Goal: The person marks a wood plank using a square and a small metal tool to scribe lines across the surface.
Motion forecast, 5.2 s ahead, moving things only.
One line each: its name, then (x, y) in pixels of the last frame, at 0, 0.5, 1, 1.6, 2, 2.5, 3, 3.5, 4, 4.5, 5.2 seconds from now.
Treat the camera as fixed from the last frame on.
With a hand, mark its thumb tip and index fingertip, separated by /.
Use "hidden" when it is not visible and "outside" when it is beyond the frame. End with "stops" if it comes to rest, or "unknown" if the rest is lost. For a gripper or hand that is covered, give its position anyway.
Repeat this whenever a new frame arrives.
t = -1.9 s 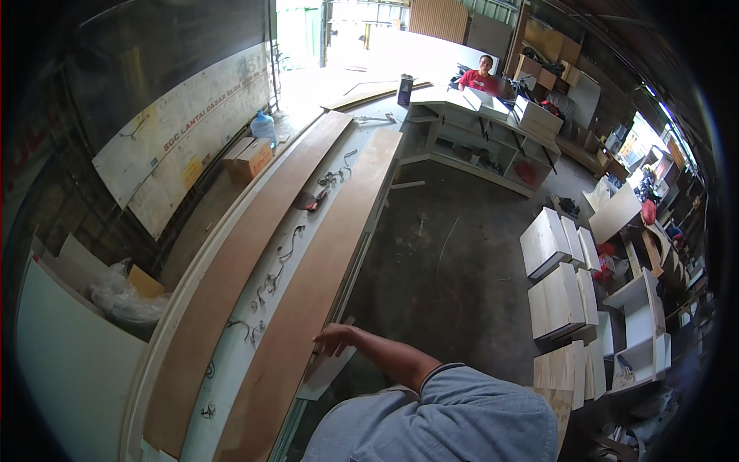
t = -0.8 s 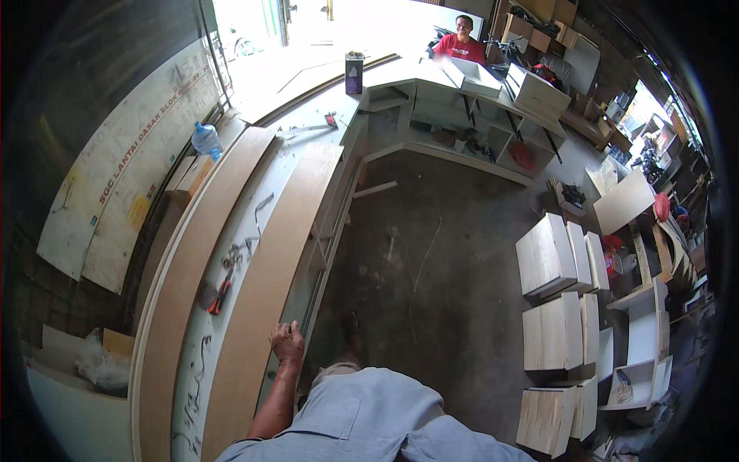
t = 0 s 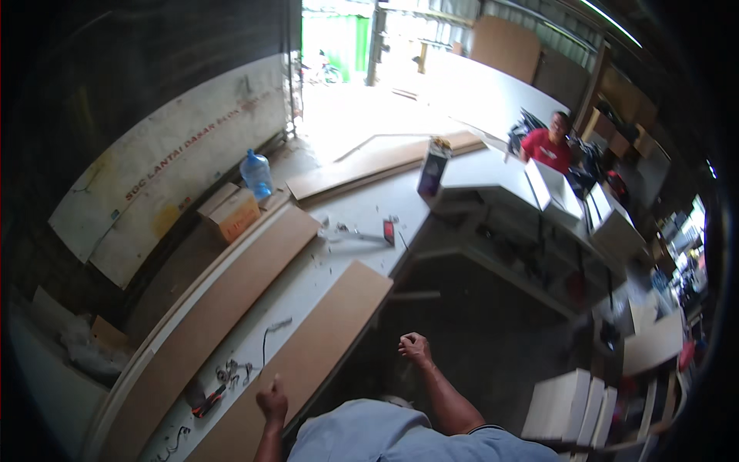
metal try square with red handle: (364, 237) (358, 240) (351, 236) (321, 321) (348, 344) (383, 322) (369, 324) (361, 319) (365, 319) (365, 308) (376, 300)
long plywood plank: (303, 358) (303, 358) (303, 358) (303, 358) (303, 358) (303, 358) (273, 373) (279, 366) stops
left hand: (277, 374)/(277, 389) (334, 387)/(338, 404) (318, 366)/(330, 367) (335, 317)/(346, 321) (297, 345)/(307, 350) (360, 331)/(363, 350) (345, 275)/(332, 278) (352, 273)/(335, 277) stops
right hand: (402, 334)/(401, 335) (359, 249)/(361, 228) (360, 240)/(357, 240) (350, 327)/(348, 336) (393, 343)/(384, 351) (401, 329)/(397, 335) (382, 332)/(378, 340) (373, 329)/(372, 336) (374, 325)/(372, 330) (381, 316)/(380, 322) (391, 301)/(390, 309)

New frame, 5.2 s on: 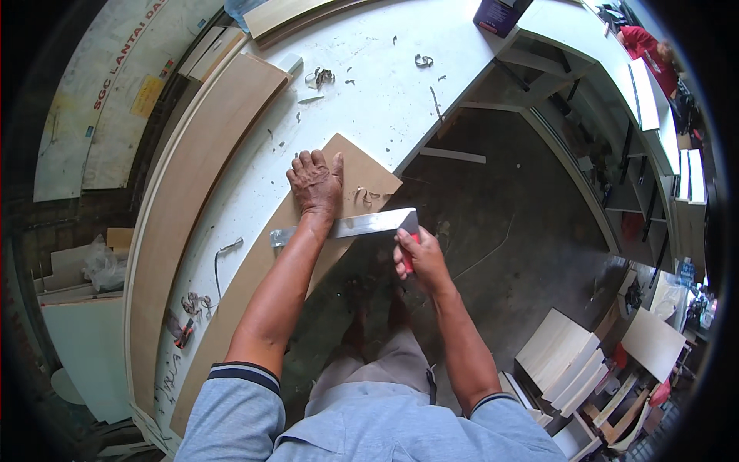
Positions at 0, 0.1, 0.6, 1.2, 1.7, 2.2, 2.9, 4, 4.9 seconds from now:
metal try square with red handle: (364, 224) (363, 213) (370, 213) (513, 283) (511, 205) (373, 204) (350, 229) (314, 264) (287, 280)
long plywood plank: (256, 280) (258, 280) (253, 282) (260, 288) (260, 288) (266, 298) (271, 298) (260, 306) (259, 306)
left hand: (339, 155)/(317, 158) (339, 154)/(317, 157) (337, 155)/(315, 157) (378, 176)/(340, 163) (301, 230)/(287, 228) (261, 243)/(245, 250) (266, 244)/(248, 251) (257, 243)/(251, 249) (230, 289)/(223, 295)
right hand: (395, 216)/(392, 225) (399, 213)/(397, 221) (400, 204)/(400, 214) (552, 287)/(541, 290) (521, 254)/(528, 219) (389, 266)/(371, 231) (369, 285)/(347, 254) (331, 320)/(310, 295) (304, 329)/(295, 305)

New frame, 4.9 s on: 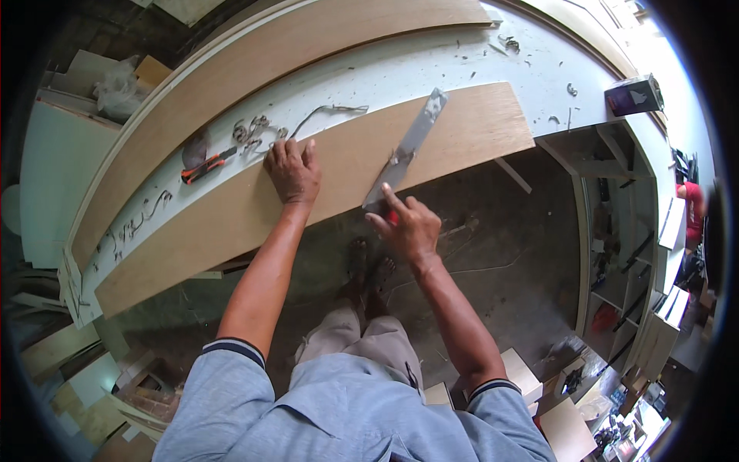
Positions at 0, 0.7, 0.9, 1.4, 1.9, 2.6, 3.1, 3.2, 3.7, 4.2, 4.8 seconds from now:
metal try square with red handle: (398, 162) (373, 185) (365, 182) (343, 183) (332, 188) (329, 202) (308, 195) (313, 204) (290, 204) (258, 215) (248, 214)
long plywood plank: (306, 185) (291, 192) (287, 194) (281, 196) (272, 196) (270, 192) (259, 196) (258, 196) (251, 200) (245, 199) (237, 206)
left hand: (312, 140)/(296, 143) (314, 137)/(297, 140) (315, 137)/(299, 138) (318, 137)/(299, 137) (299, 140)/(283, 136) (220, 176)/(204, 174) (228, 176)/(223, 176) stops
right hand: (377, 223)/(389, 191) (346, 236)/(358, 205) (335, 239)/(348, 209) (317, 247)/(328, 216) (303, 246)/(312, 217) (305, 253)/(313, 223) (293, 248)/(299, 218) (292, 253)/(299, 223) (275, 257)/(279, 229) (249, 267)/(252, 241) (233, 268)/(234, 244)

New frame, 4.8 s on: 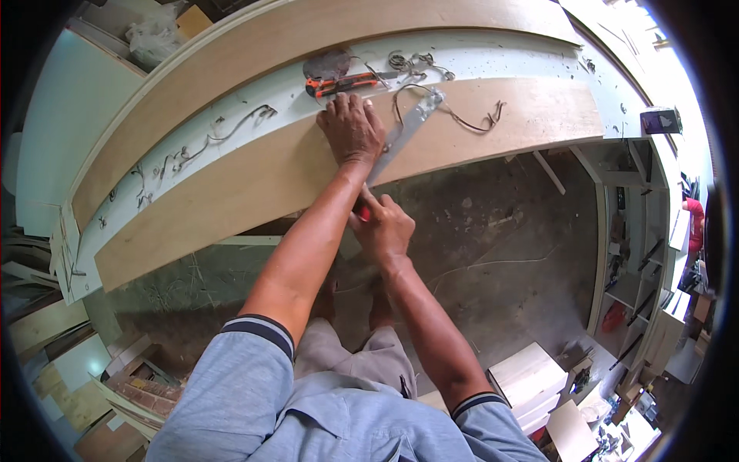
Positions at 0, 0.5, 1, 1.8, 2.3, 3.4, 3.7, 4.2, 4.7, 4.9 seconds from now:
metal try square with red handle: (390, 150) (385, 174) (348, 171) (312, 181) (297, 195) (243, 206) (242, 200) (242, 216) (371, 381) (360, 400)
long plywood plank: (341, 150) (308, 159) (288, 169) (286, 170) (254, 181) (220, 199) (221, 197) (310, 165) stops
left hand: (369, 100)/(358, 102) (292, 123)/(279, 125) (297, 123)/(286, 127) (298, 120)/(284, 122) (219, 159)/(205, 160) (226, 158)/(209, 160) (227, 156)/(211, 161) (199, 148)/(196, 156) (226, 212)/(230, 223) (291, 298)/(285, 297)
right hand: (348, 217)/(362, 183) (347, 228)/(364, 195) (314, 234)/(327, 202) (274, 251)/(284, 220) (269, 247)/(280, 217) (226, 258)/(231, 232) (221, 257)/(224, 231) (220, 255)/(229, 232) (343, 363)/(363, 368) (342, 378)/(357, 384)

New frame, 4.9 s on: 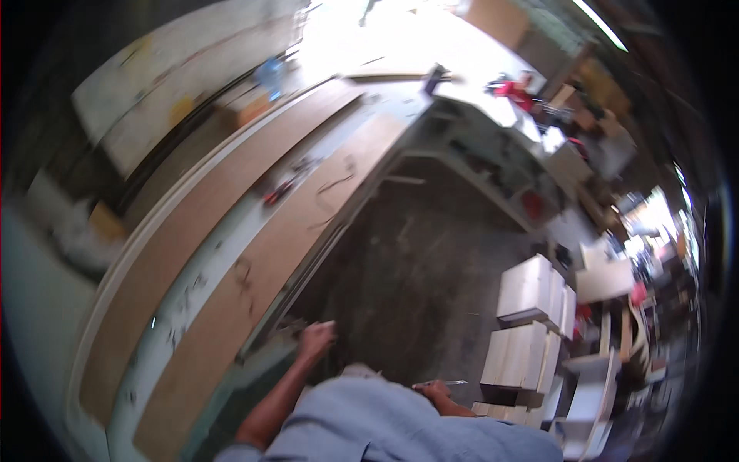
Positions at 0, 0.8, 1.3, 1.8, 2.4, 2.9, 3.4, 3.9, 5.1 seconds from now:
metal try square with red handle: (439, 385) (434, 322) (423, 355) (426, 377) (433, 372) (439, 367) (434, 363) hidden (439, 363)
long wavy wood shaving: (330, 191) (330, 191) (330, 191) (330, 191) (330, 191) (330, 191) (330, 191) (342, 178) hidden
looped wood shaving: (244, 280) (244, 280) (247, 280) (334, 313) (330, 332) hidden hidden hidden hidden
left hand: (331, 324)/(327, 334) (294, 310)/(291, 311) (250, 302)/(241, 300) (315, 298)/(306, 304) (323, 317)/(321, 315) (310, 302)/(303, 302) (281, 264)/(256, 253) (368, 222)/(358, 202) (312, 270)/(294, 249)
right hand: (411, 383)/(426, 381) (417, 324)/(423, 321) (402, 355)/(410, 355) (401, 372)/(411, 372) unknown

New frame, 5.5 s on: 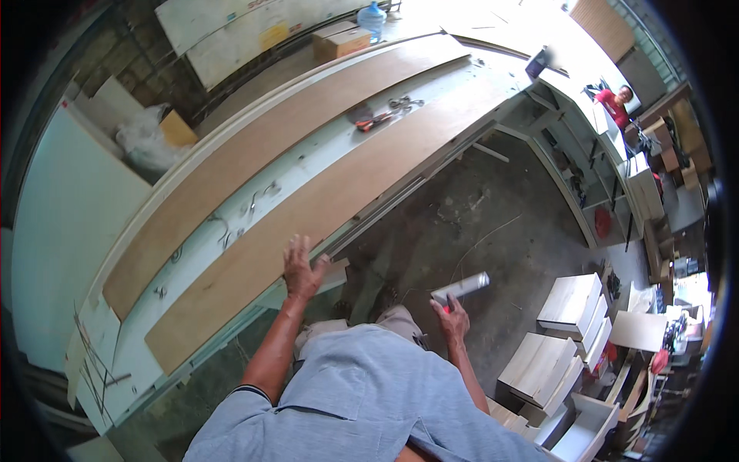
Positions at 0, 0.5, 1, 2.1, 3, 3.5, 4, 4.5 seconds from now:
metal try square with red handle: (457, 290) (349, 226) (336, 224) (306, 239) (284, 246) (279, 262) (276, 261) (271, 272)
long plywood plank: (318, 208) (308, 221) (308, 214) (288, 232) (295, 229) (322, 207) (289, 233) (258, 258)
left hand: (325, 257)/(306, 234) (257, 233)/(237, 234) (262, 230)/(238, 232) (268, 229)/(241, 232) (258, 231)/(245, 229) (208, 276)/(197, 270) stops
right hand: (432, 301)/(450, 293) (345, 271)/(347, 239) (332, 268)/(328, 239) (301, 292)/(301, 261) (276, 304)/(274, 277) (272, 300)/(276, 272) (271, 309)/(275, 285) (263, 313)/(266, 286)

